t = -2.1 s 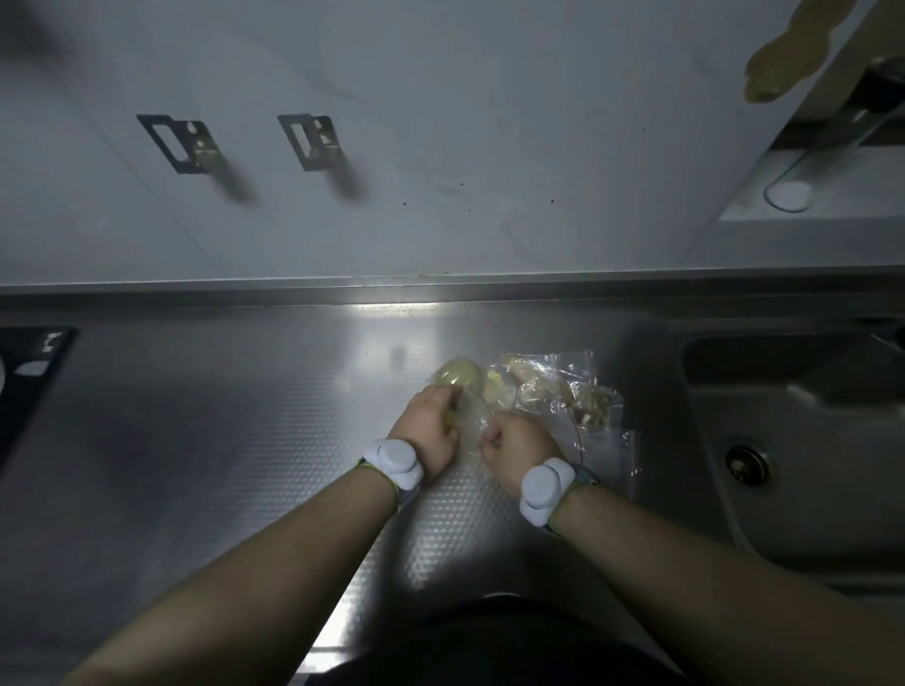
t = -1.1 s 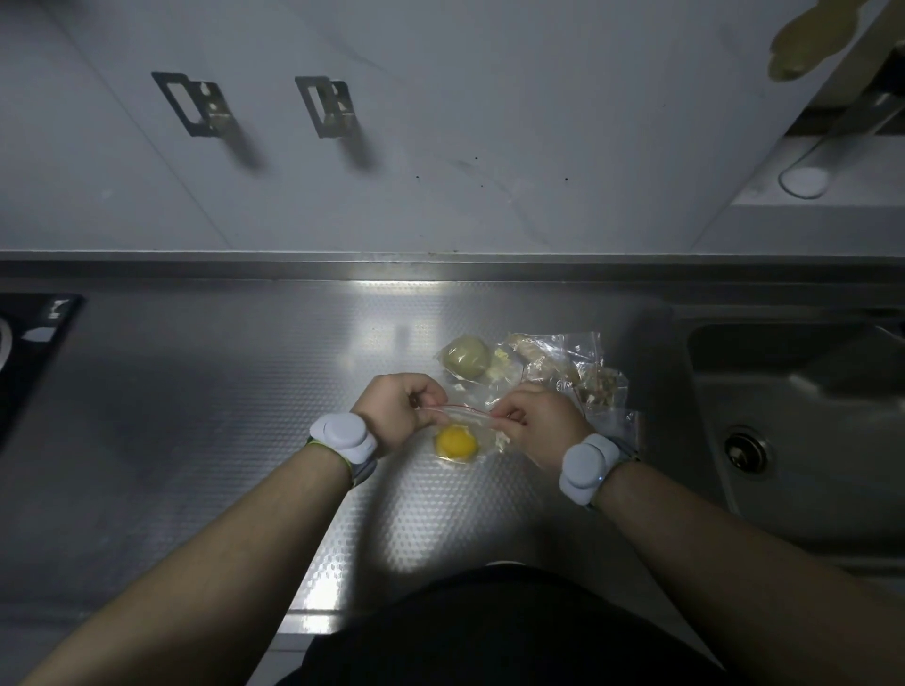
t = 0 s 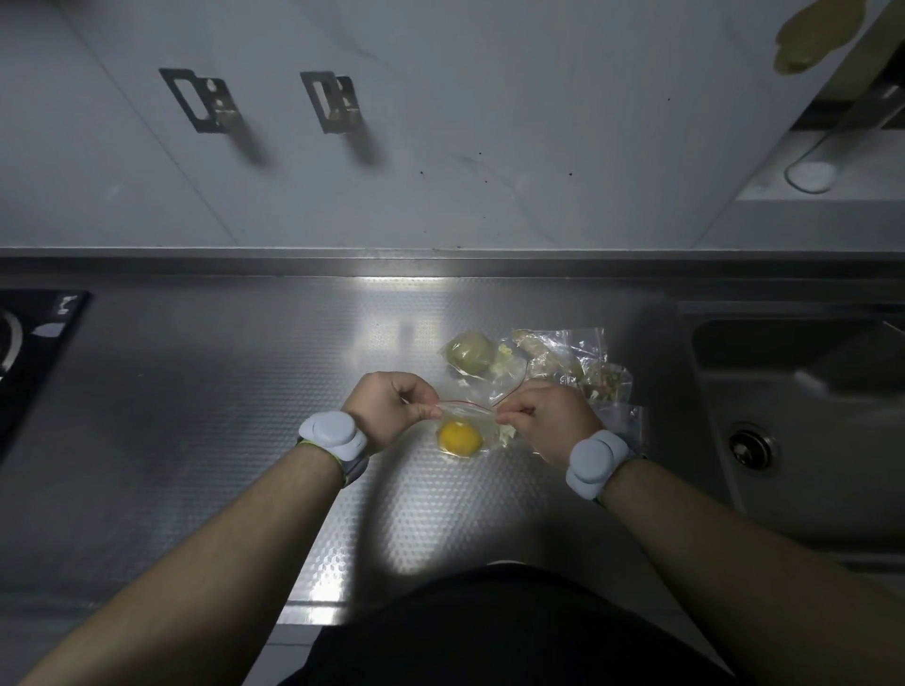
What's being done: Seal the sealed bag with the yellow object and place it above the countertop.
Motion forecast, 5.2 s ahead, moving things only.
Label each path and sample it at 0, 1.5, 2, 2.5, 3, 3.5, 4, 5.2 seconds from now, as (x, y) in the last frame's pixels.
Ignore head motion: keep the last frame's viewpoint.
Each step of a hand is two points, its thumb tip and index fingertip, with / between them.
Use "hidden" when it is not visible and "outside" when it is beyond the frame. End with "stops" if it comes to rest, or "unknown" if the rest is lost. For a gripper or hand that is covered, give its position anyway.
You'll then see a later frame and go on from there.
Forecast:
right hand: (498, 418)/(497, 417) (489, 425)/(488, 421) (479, 423)/(479, 422) (490, 427)/(494, 427) (491, 426)/(492, 427) (483, 426)/(487, 422) (483, 423)/(484, 423) (470, 422)/(474, 424)

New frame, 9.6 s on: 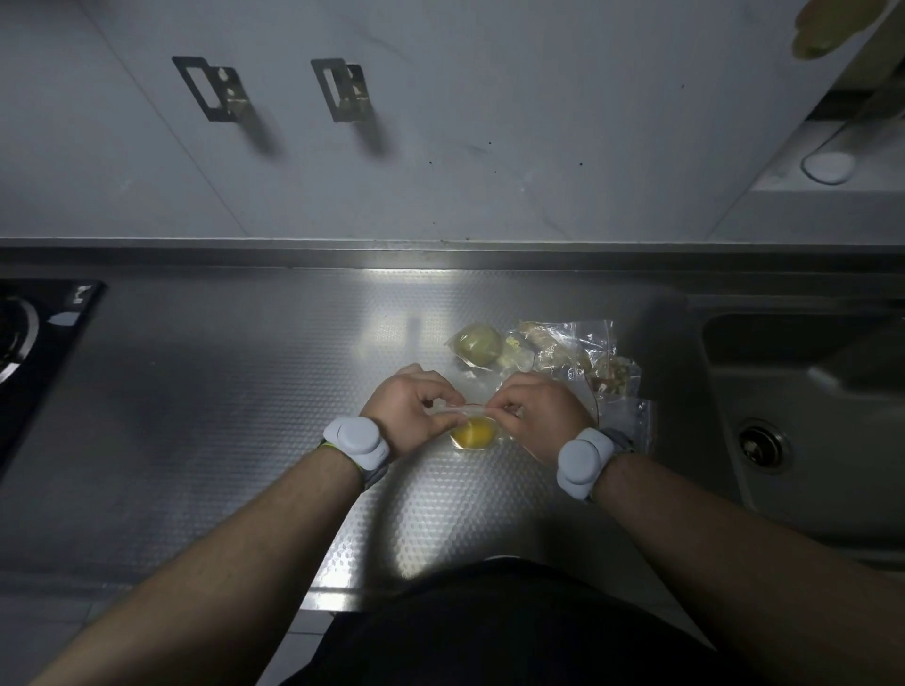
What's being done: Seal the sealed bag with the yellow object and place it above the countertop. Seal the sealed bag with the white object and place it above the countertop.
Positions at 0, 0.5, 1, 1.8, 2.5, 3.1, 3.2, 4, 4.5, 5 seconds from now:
clear zip bag with yellow object: (474, 430) (473, 430) (472, 433) (470, 432) (462, 425) (428, 417) (430, 413) (397, 307) (398, 270) (397, 263)
left hand: (467, 419)/(463, 407) (467, 413)/(464, 413) (470, 410)/(469, 412) (464, 408)/(461, 409) (443, 400)/(443, 401) (403, 399)/(398, 391) (400, 400)/(395, 382) (380, 278)/(383, 279) (383, 221)/(397, 212) (427, 279)/(443, 273)
right hand: (487, 409)/(490, 412) (476, 412)/(478, 411) (469, 412)/(473, 404) (468, 408)/(475, 411) (483, 406)/(490, 409) (434, 397)/(455, 401) (425, 393)/(443, 393) (402, 268)/(404, 261) (427, 274)/(414, 265) (484, 304)/(464, 296)

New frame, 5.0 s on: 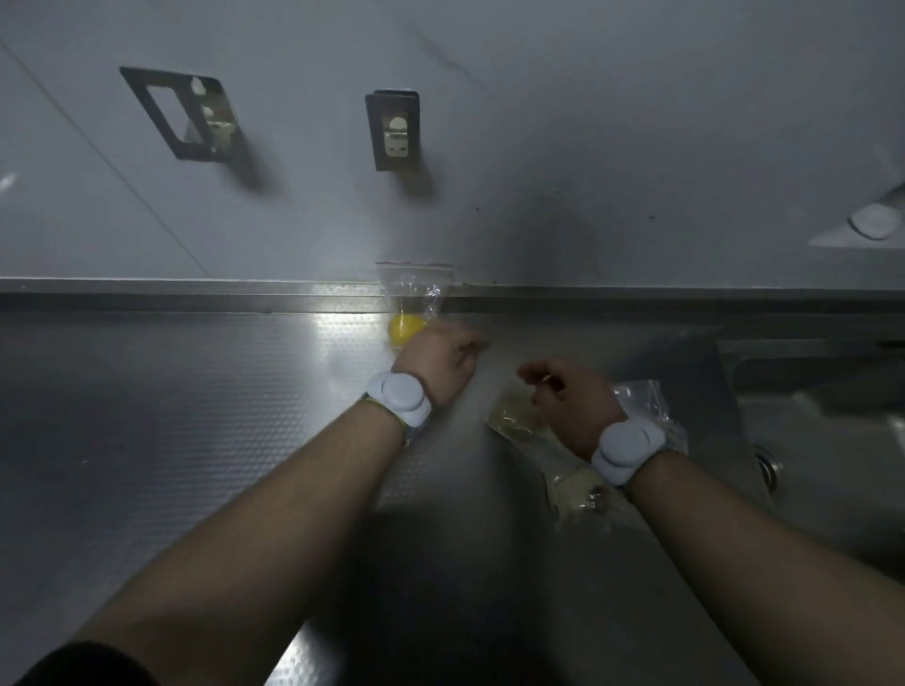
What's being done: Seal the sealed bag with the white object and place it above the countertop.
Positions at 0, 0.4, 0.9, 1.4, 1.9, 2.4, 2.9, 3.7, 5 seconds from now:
clear zip bag with pale round object: (516, 416) (516, 416) (531, 424) (535, 431) (507, 457) (496, 488) stops
left hand: (470, 352)/(486, 342) (531, 444)/(540, 434) (562, 464)/(546, 460) (512, 426)/(530, 420) (485, 462)/(490, 453) (477, 465)/(475, 459) (473, 466)/(467, 458) (484, 473)/(478, 461) (501, 468)/(496, 462)
right hand: (542, 385)/(518, 374) (606, 434)/(587, 414) (579, 434)/(563, 425) (561, 452)/(558, 412) (543, 447)/(532, 435) (534, 474)/(538, 469) (540, 478)/(547, 477) (536, 473)/(541, 474) (525, 467)/(528, 468)

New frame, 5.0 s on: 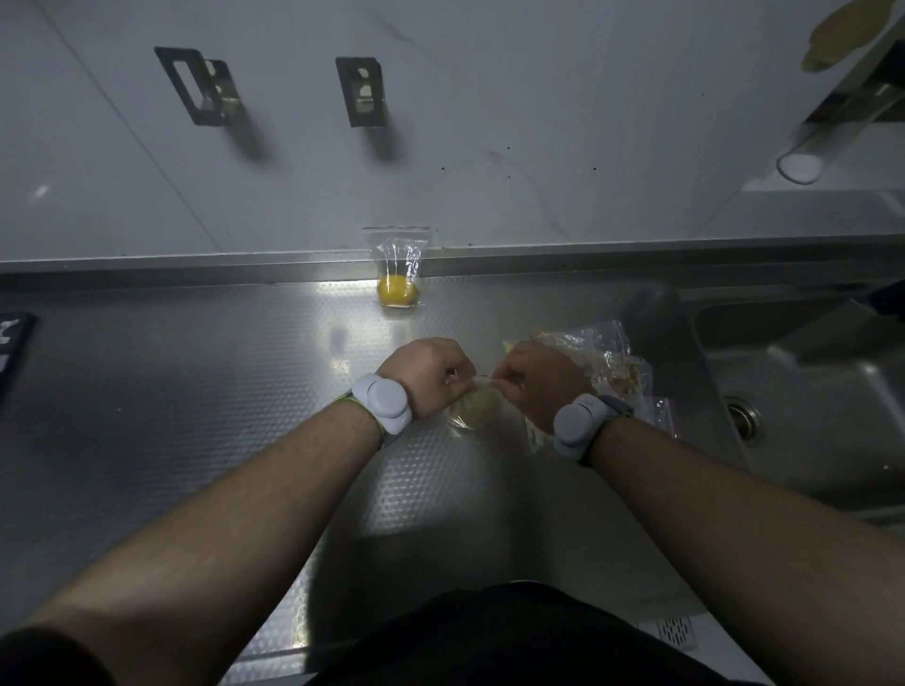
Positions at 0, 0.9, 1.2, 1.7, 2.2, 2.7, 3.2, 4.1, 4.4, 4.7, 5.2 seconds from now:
left hand: (474, 381)/(470, 378) (467, 376)/(465, 377) (466, 391)/(456, 377) (462, 379)/(456, 379) (467, 379)/(464, 380) (469, 379)/(463, 377) (457, 378)/(451, 374) (459, 375)/(456, 374) (469, 382)/(466, 379) stops
right hand: (494, 379)/(498, 382) (495, 384)/(499, 385) (495, 385)/(499, 383) (492, 382)/(495, 380) (486, 381)/(491, 381) (487, 378)/(491, 382) (476, 374)/(480, 377) (471, 378)/(475, 381) (472, 380)/(474, 383) (475, 380)/(476, 384) (493, 384)/(498, 385)

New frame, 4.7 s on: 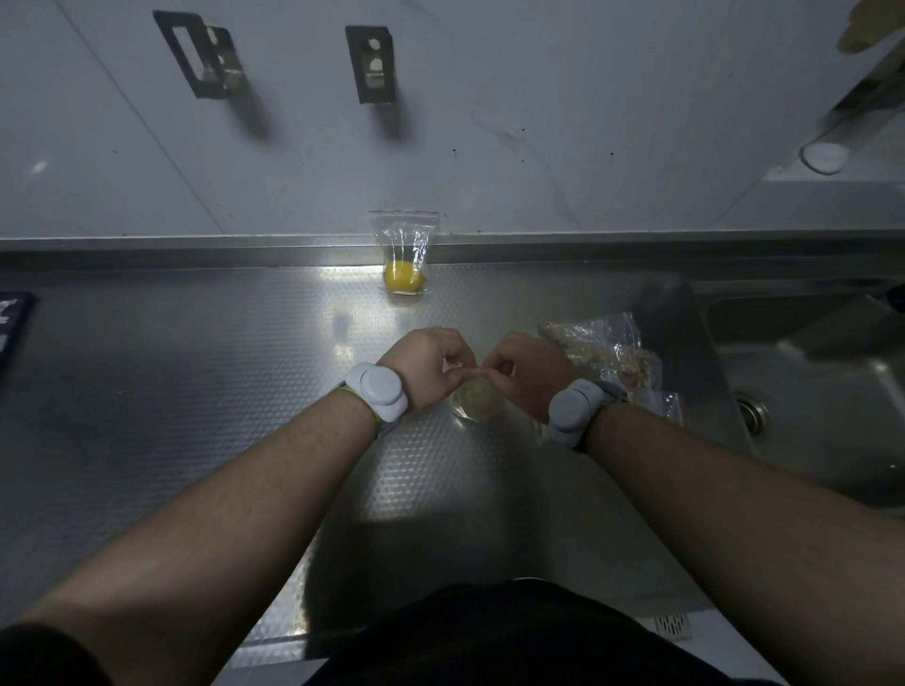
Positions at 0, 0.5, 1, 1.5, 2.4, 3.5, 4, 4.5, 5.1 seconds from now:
clear zip bag with pale round object: (478, 397) (481, 393) (475, 392) (478, 389) (474, 392) (459, 378) (423, 338) (407, 291) (405, 285)
left hand: (481, 372)/(473, 370) (469, 368)/(471, 369) (470, 363)/(469, 364) (463, 361)/(465, 362) (473, 379)/(471, 357) (449, 351)/(429, 352) (409, 310)/(391, 316) (386, 247)/(375, 252) (394, 232)/(381, 224)
right hand: (483, 371)/(484, 375) (501, 375)/(506, 376) (486, 373)/(490, 366) (502, 372)/(504, 373) (510, 376)/(517, 376) (494, 358)/(503, 363) (459, 320)/(466, 325) (478, 306)/(464, 291) (486, 316)/(465, 308)

